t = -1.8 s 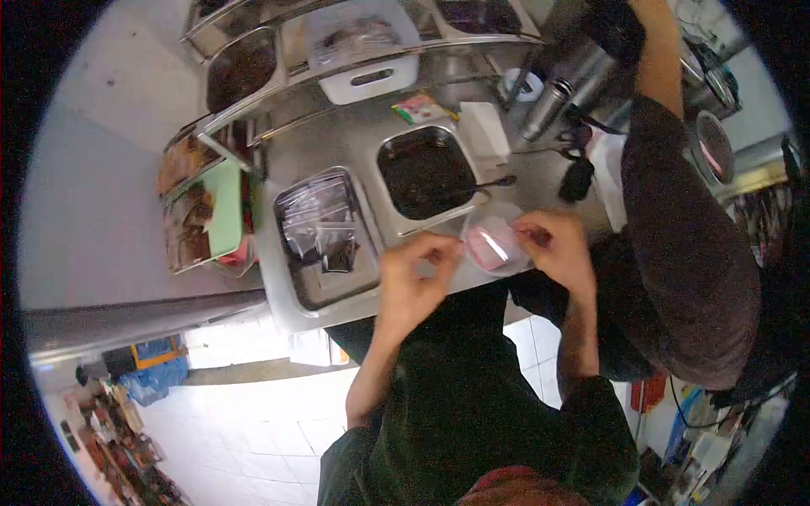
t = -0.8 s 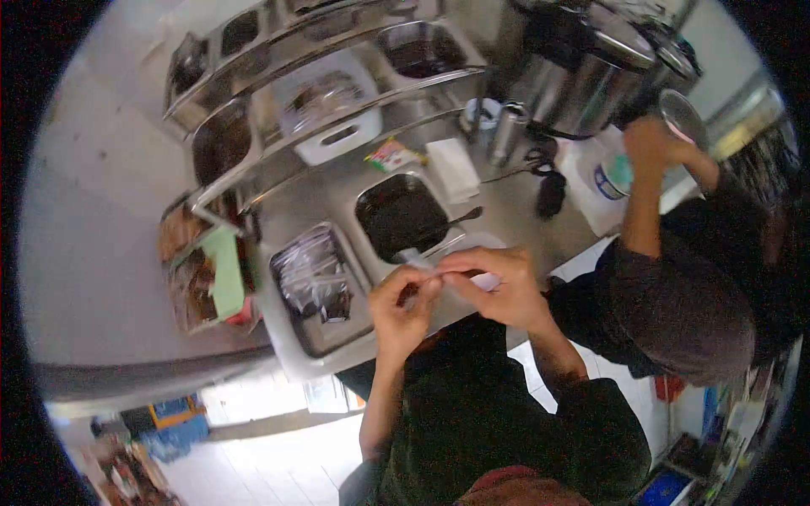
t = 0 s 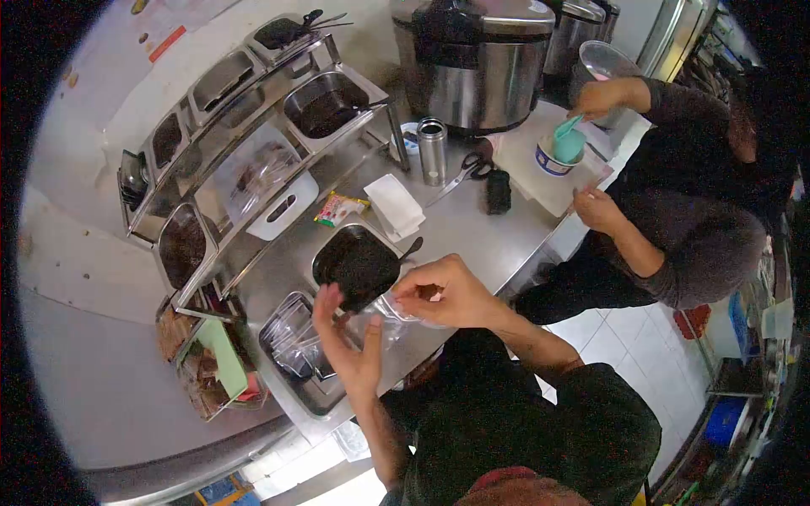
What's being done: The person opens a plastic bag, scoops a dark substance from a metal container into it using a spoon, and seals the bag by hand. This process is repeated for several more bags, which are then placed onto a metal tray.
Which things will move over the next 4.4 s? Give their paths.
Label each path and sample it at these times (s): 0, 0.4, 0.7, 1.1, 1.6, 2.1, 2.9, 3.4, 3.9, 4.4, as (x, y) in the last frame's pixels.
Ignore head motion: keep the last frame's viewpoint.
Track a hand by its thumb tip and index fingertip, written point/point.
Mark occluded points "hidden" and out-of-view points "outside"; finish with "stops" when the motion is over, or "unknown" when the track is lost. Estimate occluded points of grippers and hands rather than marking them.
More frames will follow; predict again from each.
long black spoon: (397, 262) (397, 262) (397, 262) (397, 262) (370, 252) (399, 262) (396, 238) (366, 219) (364, 224) (360, 232)
small clear zip bag: (387, 316) (383, 314) (383, 321) (355, 345) (327, 356) (323, 338) (309, 302) (327, 279) stops
left hand: (372, 311)/(334, 291) (356, 322)/(329, 298) (404, 336)/(369, 292) (371, 351)/(340, 332) (345, 356)/(307, 342) (341, 339)/(304, 327) (328, 300)/(293, 295) (343, 273)/(313, 270) stops
right hand: (400, 308)/(396, 295) (408, 310)/(395, 296) (410, 319)/(388, 301) (401, 256)/(401, 240) (399, 238)/(396, 235) (413, 245)/(422, 248) (431, 231)/(442, 237) (411, 201)/(429, 210) (408, 208)/(429, 209) (405, 217)/(423, 213)

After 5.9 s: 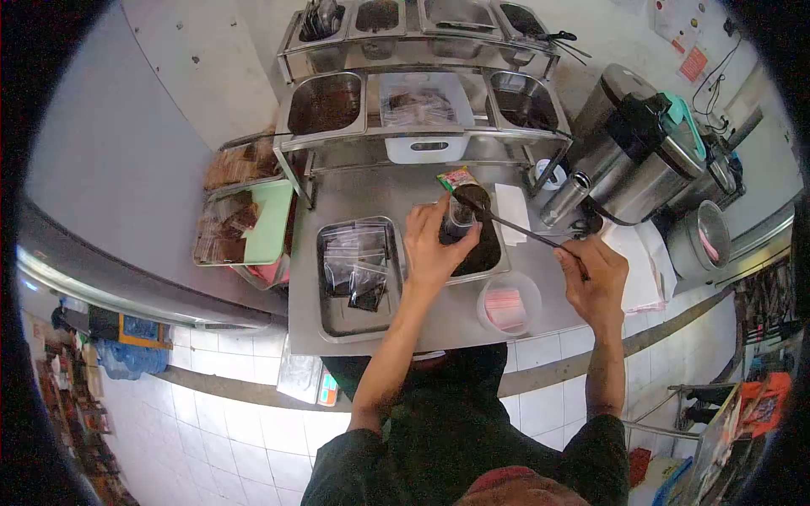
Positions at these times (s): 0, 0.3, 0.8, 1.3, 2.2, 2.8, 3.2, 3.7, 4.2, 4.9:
long black spoon: (516, 228) (522, 219) (537, 202) (499, 254) stops
small clear zip bag: (458, 220) (457, 222) (457, 222) (451, 230) (461, 303) (434, 324) (411, 325) (343, 311) (341, 291) (341, 291)
small clear zip bag: hidden hidden hidden hidden hidden hidden hidden hidden (504, 304) (475, 310)
left hand: (475, 225)/(449, 198) (474, 225)/(450, 195) (473, 226)/(447, 193) (466, 240)/(439, 204) (445, 302)/(442, 297) (420, 316)/(421, 311) (394, 317)/(402, 315) (332, 299)/(334, 298) (379, 273)/(368, 252) (468, 311)/(468, 305)
right hand: (557, 254)/(567, 250) (564, 242)/(571, 245) (573, 225)/(573, 239) (474, 250)/(490, 220) (449, 304)/(456, 297) (444, 318)/(438, 303) (427, 318)/(422, 303) (505, 293)/(504, 283) (515, 299)/(517, 290) (478, 307)/(493, 294)

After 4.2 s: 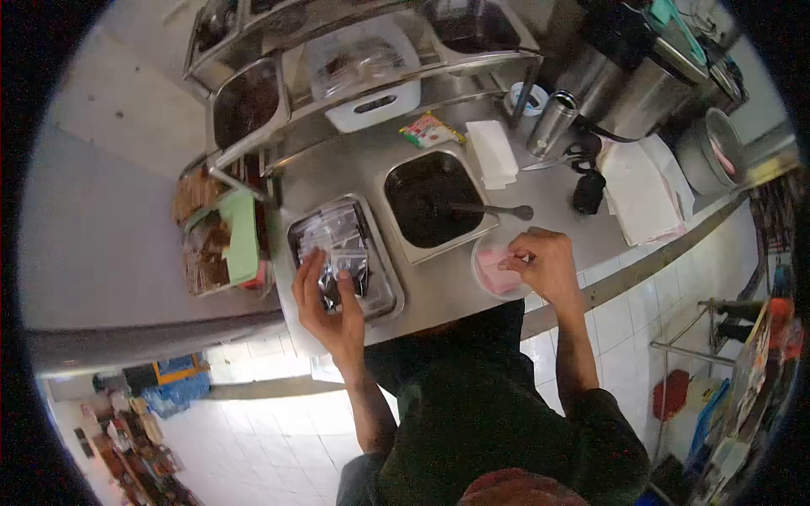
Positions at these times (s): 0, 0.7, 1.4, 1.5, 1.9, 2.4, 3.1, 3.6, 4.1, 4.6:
long black spoon: (487, 209) (487, 209) (487, 209) (487, 209) (487, 209) (487, 209) (487, 209) (487, 209) (474, 203) (466, 216)
small clear zip bag: (499, 267) (456, 293) (449, 307) (448, 303) (441, 300) (440, 278) (415, 295) (423, 310) (380, 297) (373, 294)
left hand: (342, 272)/(324, 253) (448, 295)/(447, 288) (432, 305)/(420, 302) (430, 303)/(417, 301) (433, 308)/(423, 303) (391, 290)/(377, 283) (405, 305)/(381, 265) (436, 325)/(426, 282) (401, 311)/(372, 270) (395, 305)/(362, 266)
right hand: (510, 259)/(511, 247) (459, 289)/(473, 270) (447, 295)/(444, 281) (451, 289)/(448, 274) (441, 289)/(452, 268) (456, 277)/(450, 272) (444, 306)/(432, 281) (450, 302)/(445, 283) (501, 206)/(498, 194) (476, 208)/(489, 201)

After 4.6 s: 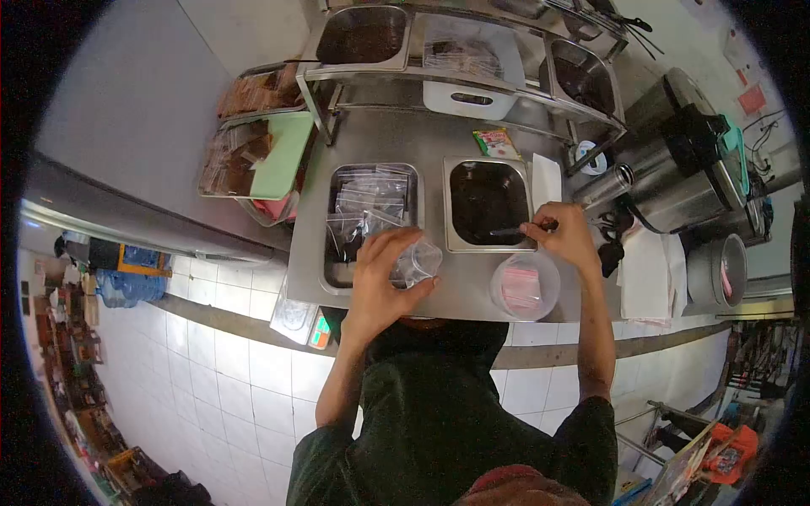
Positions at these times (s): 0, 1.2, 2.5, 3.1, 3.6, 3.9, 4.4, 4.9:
long black spoon: (509, 231) (549, 211) (577, 192) (582, 189) (582, 192) (575, 194) (571, 198) (566, 208)
small clear zip bag: (416, 262) (446, 201) (500, 194) (497, 190) stops
left hand: (429, 281)/(420, 231) (459, 217)/(445, 179) (517, 208)/(498, 168) (513, 205)/(494, 166) (515, 203)/(495, 166) (513, 198)/(492, 164) stops
right hand: (526, 228)/(537, 227) (575, 230)/(577, 238) (614, 210)/(617, 219) (622, 209)/(630, 212) (625, 215)/(638, 217) (620, 224)/(632, 223) (614, 232)/(628, 232) (604, 238)/(618, 239)

